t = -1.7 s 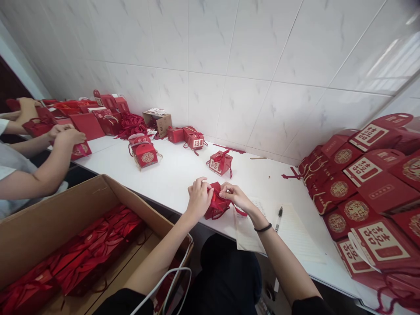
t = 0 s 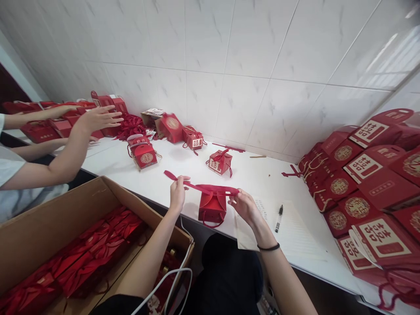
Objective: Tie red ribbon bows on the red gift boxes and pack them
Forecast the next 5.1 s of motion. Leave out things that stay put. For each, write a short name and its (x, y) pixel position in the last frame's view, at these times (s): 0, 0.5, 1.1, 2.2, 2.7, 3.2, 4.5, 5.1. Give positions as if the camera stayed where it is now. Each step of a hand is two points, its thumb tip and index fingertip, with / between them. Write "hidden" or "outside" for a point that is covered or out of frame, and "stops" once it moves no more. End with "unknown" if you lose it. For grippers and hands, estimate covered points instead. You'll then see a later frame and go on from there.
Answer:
red satin ribbon: (211, 189) (213, 193) (214, 194) (213, 159) (216, 157) (218, 156) (216, 166) (214, 161)
left hand: (182, 176)/(189, 180) (183, 184)/(183, 186) (178, 186)/(182, 189) (209, 156)/(209, 151) (215, 161)/(218, 149) (221, 152)/(219, 159) (220, 153)/(220, 158) (210, 151)/(211, 153)
right hand: (237, 193)/(236, 197) (264, 186)/(266, 191) (290, 185)/(285, 186) (211, 165)/(210, 154) (219, 154)/(215, 159) (218, 153)/(231, 137) (217, 166)/(218, 163) (219, 161)/(213, 162)

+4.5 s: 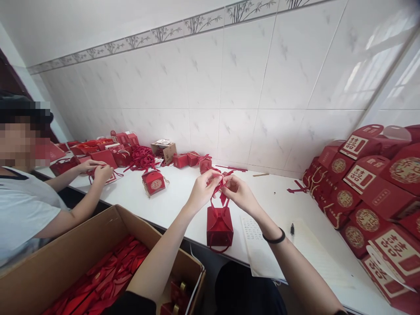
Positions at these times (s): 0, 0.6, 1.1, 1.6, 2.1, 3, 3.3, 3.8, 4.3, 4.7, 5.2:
small red gift box: (219, 227) (219, 227) (219, 227) (219, 227) (219, 227) (220, 225) (221, 226) (227, 227) (227, 232) (223, 231) (225, 236)
red satin ribbon: (220, 186) (218, 182) (218, 182) (219, 200) (220, 210) (221, 217) (221, 217) (228, 219) (227, 225) stops
left hand: (223, 176)/(223, 179) (214, 174)/(215, 176) (210, 176)/(210, 178) (187, 194)/(188, 195) (178, 206)/(179, 206) (175, 209)/(176, 209) (177, 208)/(177, 208) (211, 211)/(211, 208) (217, 224)/(211, 230) (214, 225)/(210, 229) (199, 203)/(200, 207)
right hand: (221, 187)/(222, 184) (222, 182)/(218, 183) (225, 180)/(228, 174) (250, 192)/(253, 192) (264, 204)/(270, 203) (274, 222)/(279, 222) (276, 228)/(282, 227) (244, 216)/(245, 222) (237, 222)/(244, 233) (237, 224)/(243, 234) (235, 229)/(243, 243)

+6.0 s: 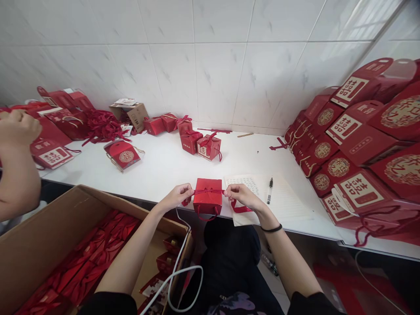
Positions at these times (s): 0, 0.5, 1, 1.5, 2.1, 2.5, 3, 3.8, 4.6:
red satin ribbon: (208, 191) (205, 190) (205, 187) (207, 185) stops
left hand: (196, 190)/(189, 197) (201, 186)/(194, 193) (197, 194)/(200, 193) (203, 187)/(204, 190) (210, 177)/(210, 178) (207, 180)/(207, 180) (208, 191)/(209, 193) (207, 185)/(211, 195) (205, 182)/(211, 192)
right hand: (223, 192)/(228, 198) (213, 187)/(210, 190) (211, 187)/(204, 189) (209, 188)/(207, 181) (209, 189)/(207, 190) (209, 187)/(216, 182) (209, 187)/(214, 187) (214, 186)/(213, 187) (214, 187)/(212, 190)

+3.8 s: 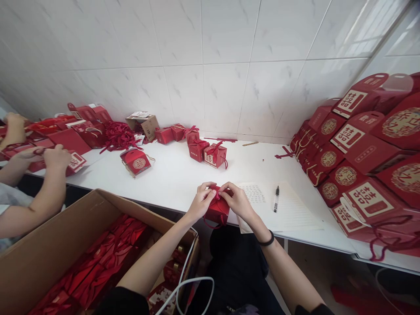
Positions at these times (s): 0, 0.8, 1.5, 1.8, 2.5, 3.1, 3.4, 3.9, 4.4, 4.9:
left hand: (214, 191)/(218, 200) (213, 188)/(218, 197) (202, 188)/(209, 192) (202, 190)/(205, 193) (207, 192)/(205, 193) (209, 195)/(208, 196) (207, 196)/(205, 199) (208, 196)/(203, 201) (206, 195)/(200, 201) (206, 198)/(199, 202)
right hand: (221, 192)/(220, 193) (221, 193)/(219, 195) (218, 190)/(217, 194) (219, 191)/(217, 193) (221, 193)/(215, 194) (217, 193)/(224, 204) (216, 196)/(219, 202) (216, 196)/(221, 202) (221, 194)/(226, 200) (224, 194)/(229, 199)

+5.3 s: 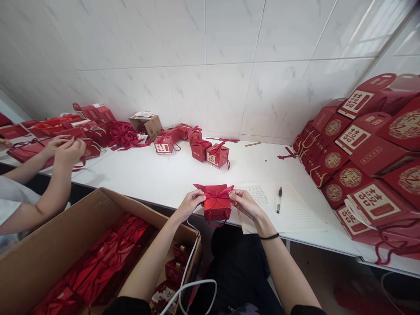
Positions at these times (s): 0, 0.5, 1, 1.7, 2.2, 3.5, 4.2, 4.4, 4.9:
left hand: (206, 197)/(201, 200) (210, 198)/(207, 191) (209, 182)/(214, 185) (211, 190)/(215, 191) (216, 194)/(216, 194) (206, 181)/(206, 179) (210, 185)/(204, 193) (208, 186)/(204, 196) (206, 188)/(203, 198)
right hand: (228, 195)/(233, 200) (230, 191)/(233, 197) (228, 200)/(235, 210) (216, 213)/(217, 219) (207, 213)/(212, 224) (227, 174)/(234, 191) (224, 183)/(235, 195) (226, 187)/(233, 197) (229, 187)/(232, 197)

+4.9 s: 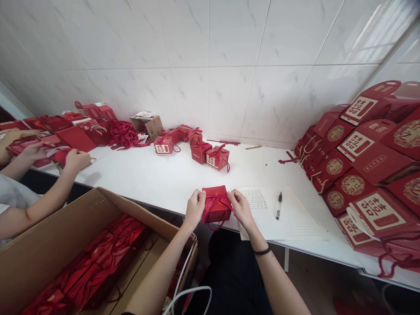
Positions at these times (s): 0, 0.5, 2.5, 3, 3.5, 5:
small red gift box: (216, 205) (216, 204) outside outside (122, 249) hidden
red satin ribbon: (216, 199) (217, 197) outside outside (126, 239) hidden
black and clear pen: hidden (279, 204) hidden (288, 204) (298, 205) (264, 214)
left hand: (205, 191)/(201, 201) (215, 203)/(214, 186) outside outside/(72, 312) (128, 247)/(121, 253) (240, 211)/(240, 192)
right hand: (228, 191)/(231, 201) (278, 196)/(284, 197) unknown

